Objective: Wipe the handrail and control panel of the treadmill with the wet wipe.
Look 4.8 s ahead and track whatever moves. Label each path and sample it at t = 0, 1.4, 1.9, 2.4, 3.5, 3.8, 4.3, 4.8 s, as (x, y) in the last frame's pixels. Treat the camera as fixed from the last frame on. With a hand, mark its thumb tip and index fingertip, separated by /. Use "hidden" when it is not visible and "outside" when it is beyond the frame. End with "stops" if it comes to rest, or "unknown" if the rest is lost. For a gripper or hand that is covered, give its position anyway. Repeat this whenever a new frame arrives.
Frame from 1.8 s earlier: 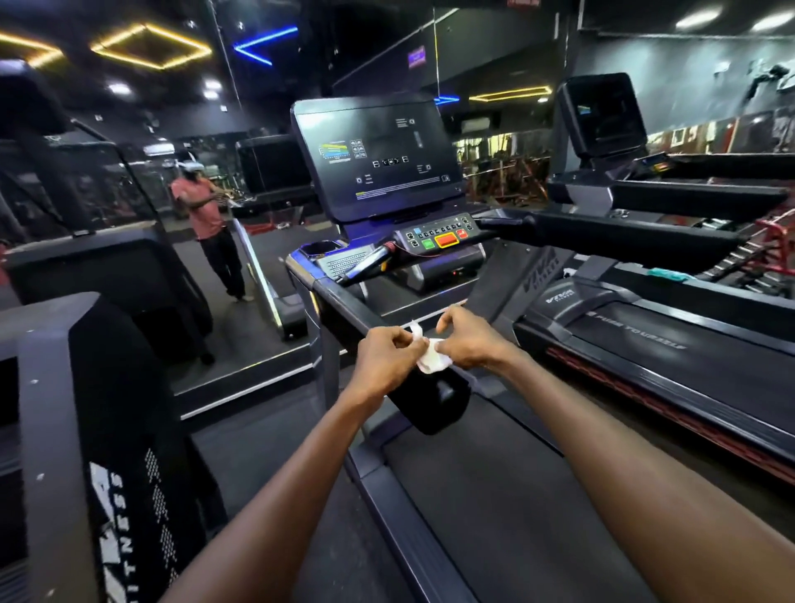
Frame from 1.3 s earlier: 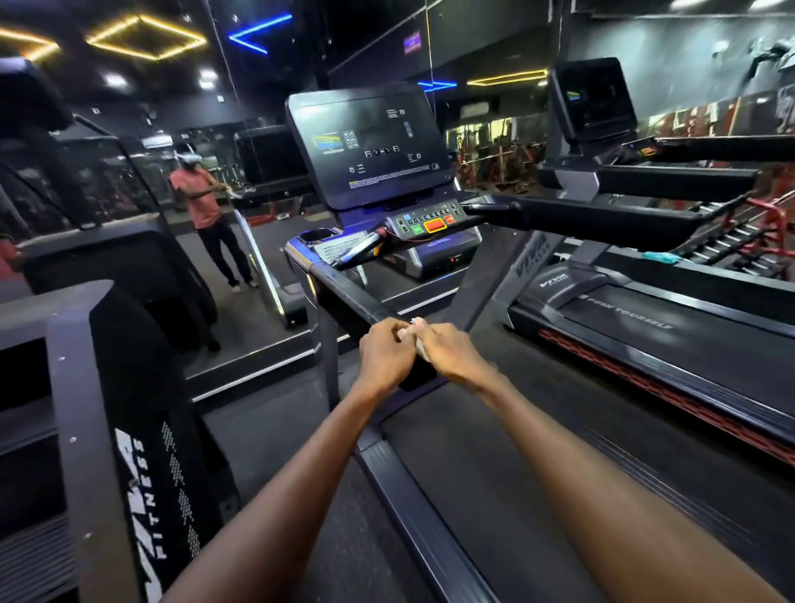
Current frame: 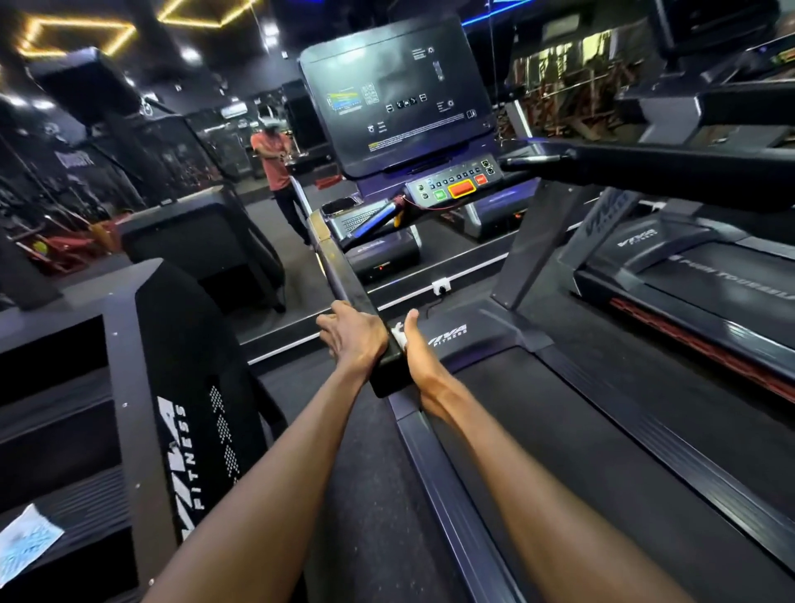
white wet wipe: (399, 334) (372, 293) (361, 278) (353, 279) (355, 277) (345, 258) (347, 270) (331, 256)
left hand: (357, 319)/(350, 312) (351, 297)/(349, 316) (345, 297)/(345, 303) (329, 295)/(336, 309) (318, 279)/(326, 290) (316, 274)/(324, 285) (315, 270)/(324, 281) (316, 279)/(323, 277)
right hand: (399, 304)/(379, 327) (364, 266)/(361, 300) (352, 261)/(359, 283) (352, 261)/(356, 279) (342, 263)/(353, 286) (333, 244)/(342, 266) (334, 257)/(337, 284) (330, 264)/(321, 268)

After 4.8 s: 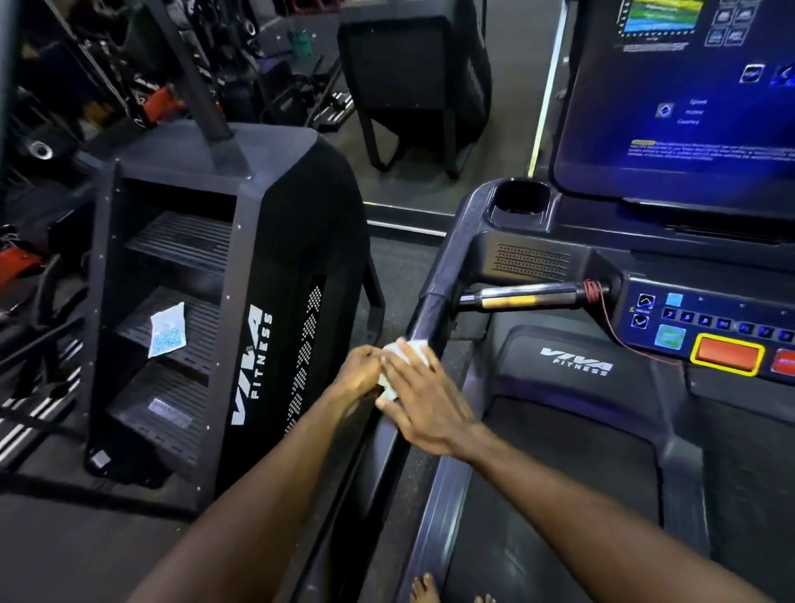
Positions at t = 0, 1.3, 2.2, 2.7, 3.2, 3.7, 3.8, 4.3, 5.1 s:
white wet wipe: (402, 362) outside (420, 319) (448, 262) (455, 231) (469, 193) (478, 187) (447, 243) (465, 286)
left hand: (381, 360)/(391, 360) (235, 536)/(280, 543) (384, 378)/(389, 382) (413, 312)/(415, 316) (422, 276)/(425, 287) (432, 257)/(431, 273) (433, 253)/(432, 275) (423, 264)/(427, 277) (436, 290)/(426, 280)
right hand: (380, 396)/(387, 360) outside (432, 337)/(417, 321) (440, 286)/(430, 266) (452, 248)/(441, 240) (455, 198)/(472, 187) (462, 191)/(485, 181) (460, 256)/(448, 237) (447, 332)/(462, 286)

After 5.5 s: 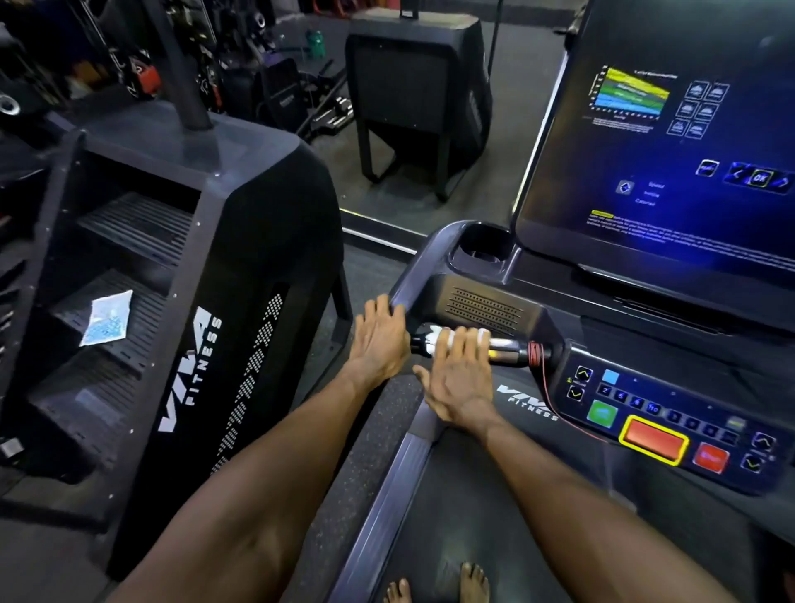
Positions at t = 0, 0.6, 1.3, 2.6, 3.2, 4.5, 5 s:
white wet wipe: (445, 338) (481, 338) (430, 337) (467, 366) (434, 360) (507, 287) (485, 316)
left hand: (399, 329)/(397, 313) (408, 332)/(406, 326) (413, 341)/(407, 325) (398, 338)/(403, 325) (404, 329)/(404, 322) (411, 326)/(410, 319) (421, 296)/(424, 299)
right hand: (419, 367)/(449, 332) (465, 331)/(497, 346) (414, 363)/(424, 329) (503, 332)/(487, 334) (465, 342)/(460, 325) (516, 303)/(505, 294) (506, 310)/(498, 311)

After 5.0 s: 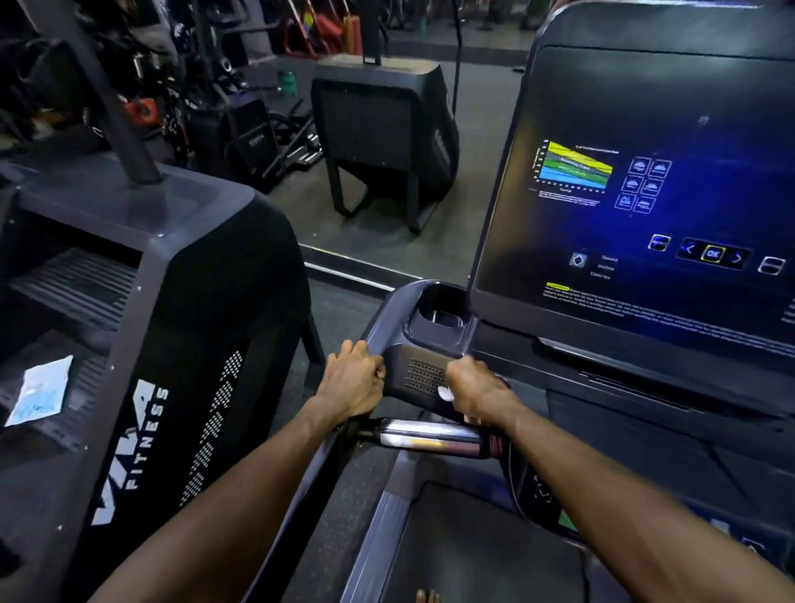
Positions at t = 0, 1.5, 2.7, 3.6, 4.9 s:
white wet wipe: (445, 393) (422, 320) (495, 367) (508, 389) (535, 401)
left hand: (375, 374)/(379, 375) (367, 331)/(378, 331) (482, 350)/(478, 351) (470, 399)/(487, 405) (477, 409)/(495, 418)
right hand: (467, 387)/(459, 385) (442, 327)/(435, 318) (513, 365)/(515, 358) (536, 401)/(513, 394) (565, 438)/(541, 434)

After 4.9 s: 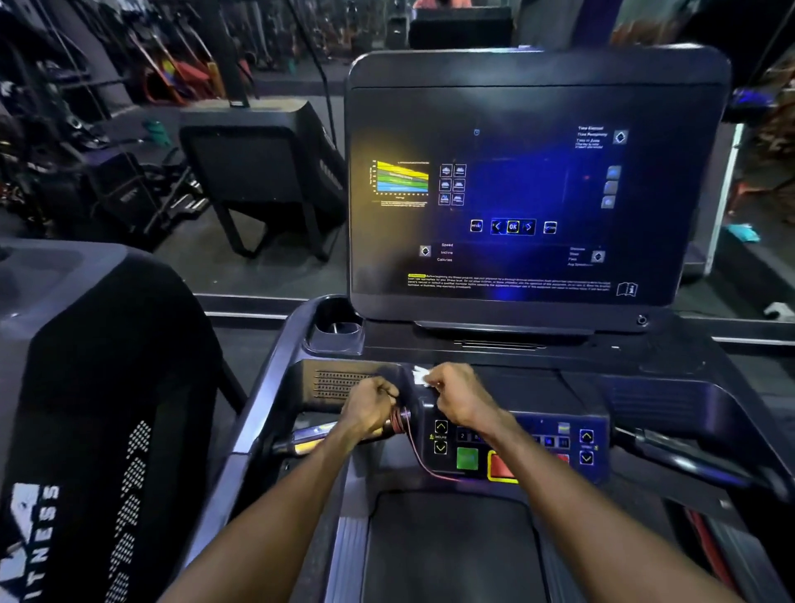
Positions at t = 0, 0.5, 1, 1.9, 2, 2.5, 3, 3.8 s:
white wet wipe: (422, 375) (437, 372) (480, 383) (569, 405) (571, 407) (499, 380) (500, 386) (502, 396)
left hand: (381, 398)/(396, 401) (411, 380)/(421, 379) (409, 378)/(424, 376) (438, 373)/(429, 364) (438, 372)/(430, 365) (436, 369)/(431, 368) (430, 369)/(433, 372) (423, 367)/(424, 370)
right hand: (451, 399)/(432, 401) (451, 388)/(447, 393) (499, 366)/(495, 362) (570, 392)/(558, 385) (577, 392)/(567, 386) (508, 386)/(506, 389) (517, 389)/(520, 384) (506, 407)/(503, 395)

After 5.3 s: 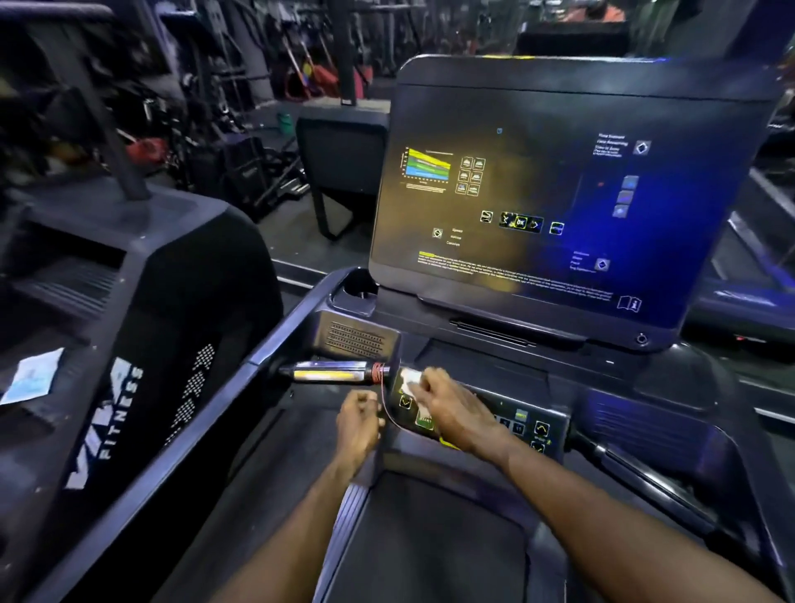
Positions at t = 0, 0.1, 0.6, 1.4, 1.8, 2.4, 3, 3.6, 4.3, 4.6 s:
white wet wipe: (412, 380) (403, 377) (395, 408) (441, 385) (453, 403) (480, 403) (526, 414) (542, 430) (528, 459) (472, 428)
left hand: (371, 399)/(376, 404) (375, 400)/(380, 404) (378, 404)/(382, 402) (399, 414)/(399, 380) (437, 426)/(425, 363) (455, 417)/(437, 366) (446, 397)/(439, 370) (434, 402)/(440, 368) (429, 406)/(441, 367) (417, 399)/(444, 365)
right hand: (417, 393)/(420, 394) (415, 407)/(407, 396) (399, 414)/(400, 413) (458, 421)/(439, 392) (476, 434)/(458, 409) (502, 433)/(484, 402) (543, 451)/(532, 400) (546, 448)/(551, 416) (542, 480)/(532, 454) (479, 429)/(479, 422)

